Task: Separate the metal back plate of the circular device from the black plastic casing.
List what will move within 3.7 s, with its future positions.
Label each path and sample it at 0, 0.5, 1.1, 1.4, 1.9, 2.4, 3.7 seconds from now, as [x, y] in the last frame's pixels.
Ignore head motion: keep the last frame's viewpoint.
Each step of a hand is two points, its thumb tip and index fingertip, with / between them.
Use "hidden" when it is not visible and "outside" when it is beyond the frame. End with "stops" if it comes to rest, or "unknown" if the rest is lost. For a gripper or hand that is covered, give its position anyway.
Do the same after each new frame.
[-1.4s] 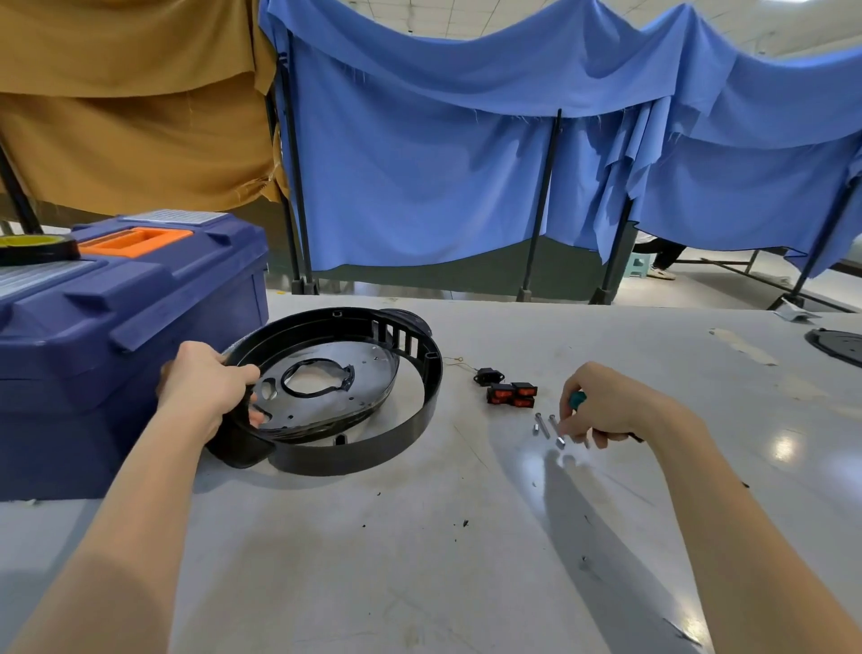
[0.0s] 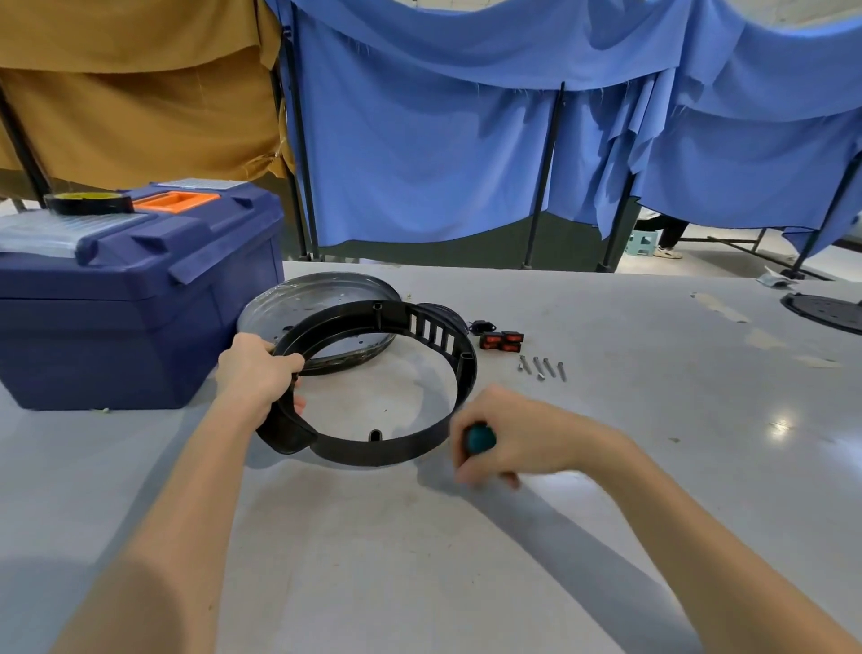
black plastic ring casing: [370, 382] [388, 386] [402, 378] [392, 386] [391, 391] [397, 400] [417, 448]
teal-handled screwdriver: [482, 440] [567, 361] [567, 349] [584, 413] [589, 356] [610, 342] [528, 378]
small silver screw: hidden [553, 461] [553, 461] [560, 465] [565, 379] [563, 379] hidden
left hand: [296, 364]/[295, 363] [310, 362]/[310, 366] [322, 360]/[324, 364] [315, 366]/[317, 369] [318, 369]/[318, 372] [323, 375]/[327, 380] [380, 385]/[367, 367]
right hand: [464, 477]/[470, 472] [555, 372]/[556, 376] [508, 342]/[524, 366] [552, 468]/[562, 447] [572, 377]/[570, 375] [573, 350]/[584, 352] [529, 385]/[538, 375]

